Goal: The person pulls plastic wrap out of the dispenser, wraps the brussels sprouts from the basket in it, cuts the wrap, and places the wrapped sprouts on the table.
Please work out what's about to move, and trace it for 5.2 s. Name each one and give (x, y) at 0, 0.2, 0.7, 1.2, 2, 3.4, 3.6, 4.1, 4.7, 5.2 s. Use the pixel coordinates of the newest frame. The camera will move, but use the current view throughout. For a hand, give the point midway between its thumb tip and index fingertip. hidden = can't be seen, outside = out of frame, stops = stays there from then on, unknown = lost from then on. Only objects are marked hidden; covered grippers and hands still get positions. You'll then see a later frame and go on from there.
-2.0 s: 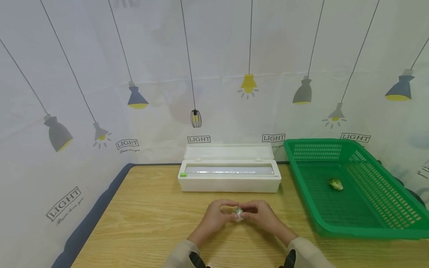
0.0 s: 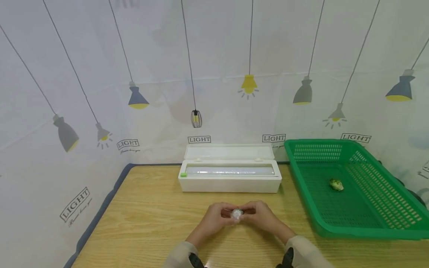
plastic-wrapped brussels sprout: (237, 215) (236, 213) (236, 213) (231, 213) (193, 210) (157, 212) stops
left hand: (238, 209) (238, 208) (237, 206) (230, 205) (194, 202) (159, 204) (159, 205) (158, 206) (156, 201) (174, 187)
right hand: (237, 208) (236, 208) (235, 208) (230, 207) (194, 205) (160, 207) (160, 208) (161, 208) (169, 202) (193, 189)

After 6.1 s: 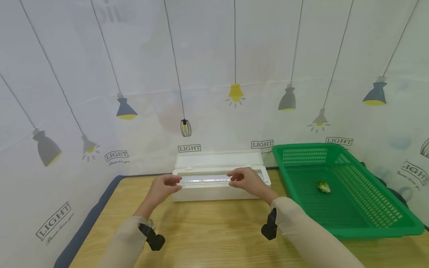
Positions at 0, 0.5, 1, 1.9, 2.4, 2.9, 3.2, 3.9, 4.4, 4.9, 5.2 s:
clear plastic wrap sheet: hidden hidden hidden (220, 180) (220, 179) (219, 177) (219, 175) (218, 173) (218, 170) (218, 166) (219, 164)
left hand: (183, 180) (184, 178) (185, 179) (187, 179) (186, 179) (186, 173) (185, 171) (184, 167) (182, 161) (180, 155) (180, 151)
right hand: (228, 177) (246, 174) (253, 175) (253, 175) (252, 172) (252, 170) (252, 169) (253, 164) (255, 159) (256, 152) (256, 149)

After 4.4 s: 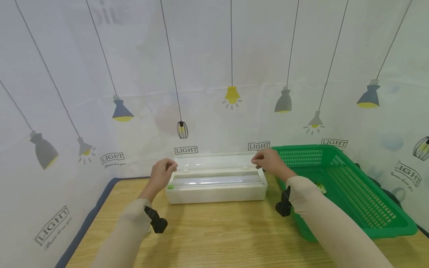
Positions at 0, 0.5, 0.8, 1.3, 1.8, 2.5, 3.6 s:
clear plastic wrap sheet: (215, 171) (215, 167) (215, 166) (215, 162) (214, 156) (214, 149) (214, 148)
left hand: (179, 163) (177, 157) (176, 153) (174, 146) (172, 138) (168, 124) (164, 119)
right hand: (252, 160) (252, 154) (253, 150) (253, 143) (255, 135) (258, 123) (262, 116)

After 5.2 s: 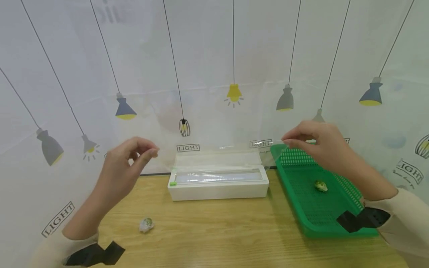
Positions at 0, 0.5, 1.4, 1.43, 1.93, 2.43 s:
clear plastic wrap sheet: (219, 162) (221, 174) (223, 202) (223, 204) (222, 216) (224, 228)
left hand: (160, 150) (161, 171) (171, 215) (171, 217) (176, 245) outside
right hand: (283, 142) (289, 166) (285, 208) (284, 210) (277, 234) (276, 258)

